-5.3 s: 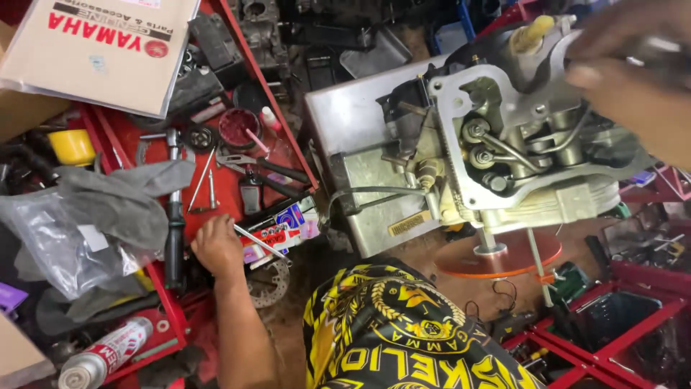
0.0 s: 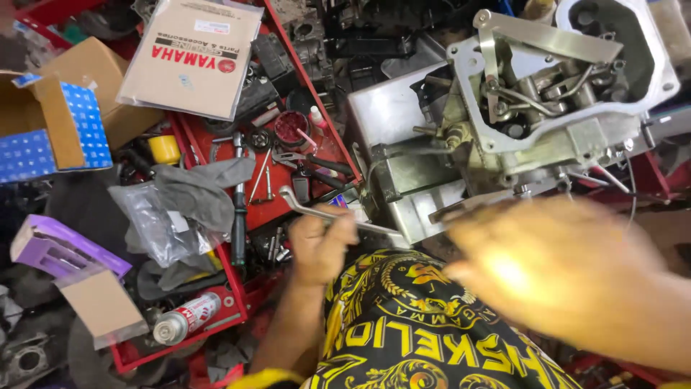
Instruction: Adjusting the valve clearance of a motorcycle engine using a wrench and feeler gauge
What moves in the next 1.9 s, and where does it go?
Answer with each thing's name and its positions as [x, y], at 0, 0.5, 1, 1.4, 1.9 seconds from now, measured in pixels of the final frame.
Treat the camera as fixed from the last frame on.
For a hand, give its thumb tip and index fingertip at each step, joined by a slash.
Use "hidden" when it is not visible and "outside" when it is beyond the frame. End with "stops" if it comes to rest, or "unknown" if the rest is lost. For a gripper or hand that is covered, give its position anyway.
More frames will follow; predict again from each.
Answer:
silver ring wrench: [343, 219] [491, 142] [546, 97] [572, 73] [538, 120]
left hand: [347, 216]/[353, 217] [458, 123]/[469, 135] [495, 99]/[499, 107] [460, 93]/[481, 60] [439, 103]/[476, 82]
right hand: [460, 269]/[500, 259] [550, 200]/[547, 161] [630, 164]/[619, 87] [655, 135]/[656, 54] [630, 166]/[602, 111]

